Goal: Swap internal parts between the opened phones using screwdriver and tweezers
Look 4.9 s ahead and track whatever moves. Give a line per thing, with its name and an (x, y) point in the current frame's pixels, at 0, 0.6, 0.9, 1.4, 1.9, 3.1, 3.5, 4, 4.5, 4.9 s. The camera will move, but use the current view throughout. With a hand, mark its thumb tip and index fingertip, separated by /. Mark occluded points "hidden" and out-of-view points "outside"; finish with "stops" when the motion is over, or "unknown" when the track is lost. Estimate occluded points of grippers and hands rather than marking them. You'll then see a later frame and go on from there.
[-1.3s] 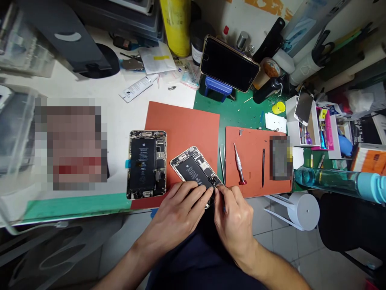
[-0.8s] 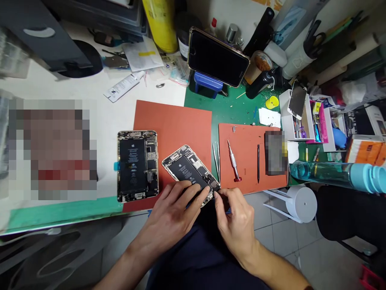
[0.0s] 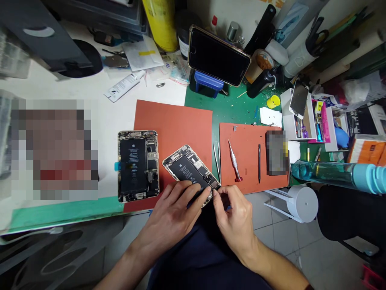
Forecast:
left hand: (196, 200)/(210, 190) (197, 200)/(211, 190) (198, 200)/(211, 191) (197, 201)/(210, 191) (198, 189)/(207, 179) (197, 188)/(206, 180) (197, 189)/(207, 179) (196, 190)/(207, 180) (196, 191)/(208, 182) (195, 194)/(206, 185)
right hand: (219, 192)/(216, 198) (218, 186)/(214, 192) (218, 184)/(214, 191) (216, 183)/(214, 190) (220, 184)/(210, 181) (210, 180)/(206, 178) (214, 180)/(208, 179) (216, 176)/(211, 179) (215, 177)/(210, 179) (234, 156)/(230, 158)

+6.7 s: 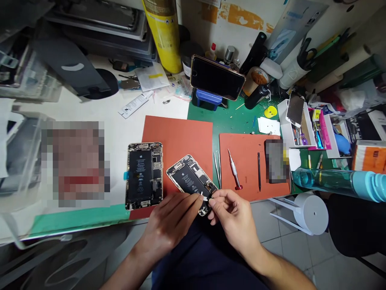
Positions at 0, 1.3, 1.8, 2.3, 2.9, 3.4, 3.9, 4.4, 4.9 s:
small silver metal bracket: (210, 199) (206, 194) (206, 191) stops
left hand: (193, 207)/(204, 201) (197, 194)/(204, 186) (200, 191)/(206, 187) (200, 193)/(204, 189) (201, 192)/(204, 192) (202, 191)/(205, 194) (201, 191)/(205, 192) (202, 190)/(205, 192) (203, 188)/(205, 193)
right hand: (209, 198)/(210, 200) (212, 199)/(205, 198) (213, 197)/(207, 195) (213, 197)/(208, 192) (213, 197)/(207, 190) (213, 197)/(209, 190) stops

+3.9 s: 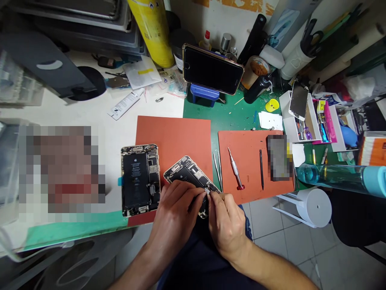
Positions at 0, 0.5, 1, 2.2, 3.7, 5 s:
metal tweezers: (218, 171) (218, 171) (218, 171) (218, 171) (216, 168) (232, 187)
left hand: (201, 193)/(205, 195) (202, 193)/(205, 195) (202, 190)/(205, 195) (202, 191)/(208, 196) (203, 209)/(210, 202) (203, 208)/(210, 198)
right hand: (214, 198)/(210, 191) (215, 200)/(211, 192) (216, 201)/(211, 192) (214, 200)/(210, 192) (219, 170)/(217, 174) (223, 191)/(216, 190)

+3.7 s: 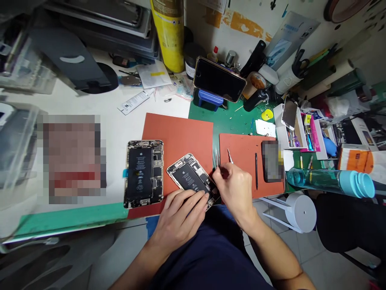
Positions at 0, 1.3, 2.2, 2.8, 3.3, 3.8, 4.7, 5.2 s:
metal tweezers: (216, 166) (233, 181) (227, 192) (228, 191) (227, 193) (228, 191) (249, 191) (223, 181)
right hand: (218, 168)/(217, 172) (223, 186)/(219, 183) (225, 194)/(211, 191) (226, 192)/(211, 191) (225, 194)/(211, 191) (227, 193)/(213, 191) (244, 189)/(240, 195) (217, 182)/(209, 180)

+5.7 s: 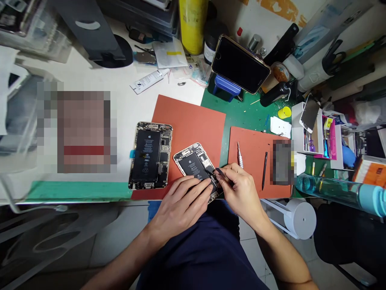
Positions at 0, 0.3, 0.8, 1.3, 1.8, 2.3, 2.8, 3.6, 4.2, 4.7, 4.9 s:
metal tweezers: (224, 176) (224, 176) (245, 184) (261, 216) (245, 188) (232, 186) (230, 177) (230, 175) (235, 180) (234, 177) (233, 176)
left hand: (205, 195)/(214, 188) (205, 195)/(215, 187) (204, 194)/(214, 184) (205, 194)/(214, 185) (204, 193)/(215, 185) (203, 195)/(215, 185) (204, 194)/(215, 186) (202, 194)/(214, 182) (201, 194)/(211, 183) (202, 193)/(213, 180) (202, 193)/(211, 179)
right hand: (220, 177)/(209, 176) (220, 175)/(210, 176) (237, 183)/(229, 194) (264, 222)/(245, 207) (239, 189)/(232, 201) (226, 183)/(219, 181) (220, 174)/(214, 176) (220, 174)/(216, 178) (225, 177)/(219, 180) (221, 174)/(217, 177) (220, 174)/(216, 179)

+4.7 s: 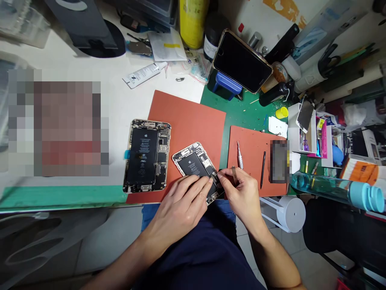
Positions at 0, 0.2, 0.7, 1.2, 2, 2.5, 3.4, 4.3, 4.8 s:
metal tweezers: (235, 176) (233, 176) (234, 175) (234, 177) (233, 177) (233, 175) (233, 180) (241, 182) (248, 196)
right hand: (222, 174)/(217, 177) (221, 174)/(216, 179) (220, 172)/(217, 178) (220, 172)/(216, 178) (219, 173)/(215, 178) (219, 173)/(216, 178) (224, 178)/(215, 176) (231, 178)/(224, 177) (234, 190)/(229, 195)

